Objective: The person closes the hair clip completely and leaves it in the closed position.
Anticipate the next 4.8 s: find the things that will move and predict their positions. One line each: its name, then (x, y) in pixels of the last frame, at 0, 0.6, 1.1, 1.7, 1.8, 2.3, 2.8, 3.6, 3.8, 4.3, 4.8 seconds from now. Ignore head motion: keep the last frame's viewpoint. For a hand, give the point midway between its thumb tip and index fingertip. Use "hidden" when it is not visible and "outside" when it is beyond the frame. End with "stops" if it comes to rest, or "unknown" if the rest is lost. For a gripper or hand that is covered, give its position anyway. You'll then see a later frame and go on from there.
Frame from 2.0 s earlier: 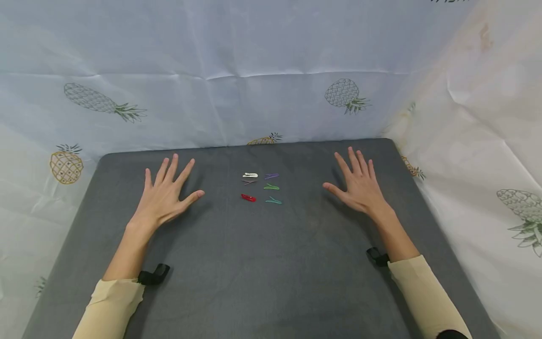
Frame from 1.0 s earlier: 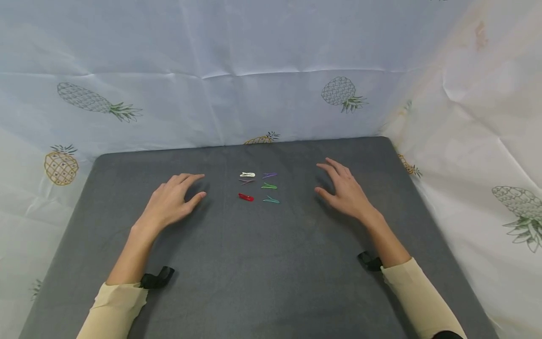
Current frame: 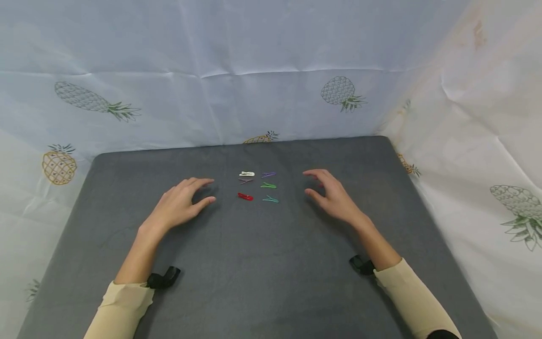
left hand: (210, 192) (217, 195) (222, 196) (228, 196) (230, 196) (238, 199) (246, 201) (257, 202) (259, 203) (262, 203) (266, 200)
right hand: (305, 183) (297, 189) (291, 191) (285, 194) (284, 195) (278, 198) (277, 200) stops

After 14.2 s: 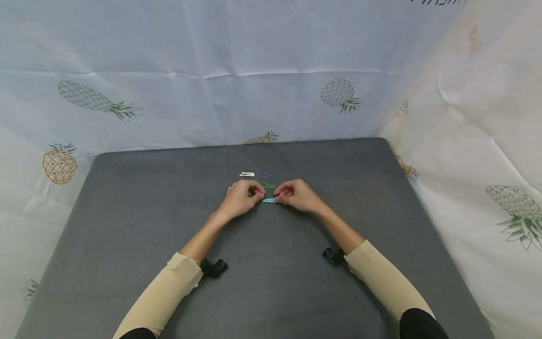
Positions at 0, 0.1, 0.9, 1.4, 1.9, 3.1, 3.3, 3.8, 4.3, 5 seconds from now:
left hand: (264, 195) (264, 194) (262, 187) (263, 185) (264, 186) (263, 191) (263, 190) (265, 185) stops
right hand: (275, 198) (275, 198) (276, 189) (275, 188) (274, 189) (274, 190) (274, 189) (275, 183) stops

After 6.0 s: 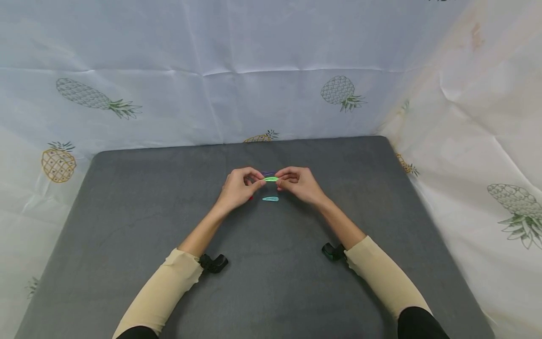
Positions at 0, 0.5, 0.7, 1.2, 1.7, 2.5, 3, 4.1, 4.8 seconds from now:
green snap hair clip: (271, 179) (271, 181) (271, 183) (271, 185) (270, 187) (269, 189) stops
left hand: (264, 181) (265, 183) (264, 183) (263, 186) (262, 188) stops
right hand: (276, 180) (276, 182) (277, 183) (276, 186) (276, 188) stops

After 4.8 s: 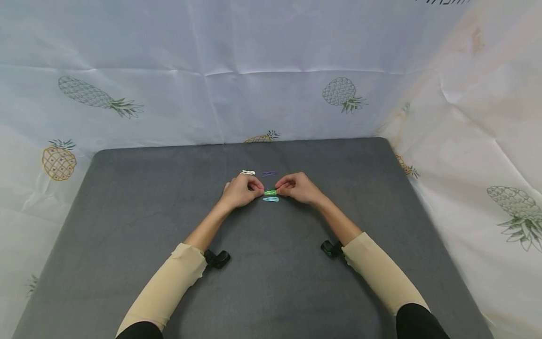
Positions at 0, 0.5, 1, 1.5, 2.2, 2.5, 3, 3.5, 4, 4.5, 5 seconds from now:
left hand: (263, 191) (262, 188) (262, 180) (261, 178) (262, 175) (263, 174) (264, 174) (264, 175) (266, 178) (264, 173) (264, 169)
right hand: (276, 190) (277, 187) (277, 178) (278, 175) (274, 172) (274, 172) (275, 173) (275, 173) (275, 173) stops

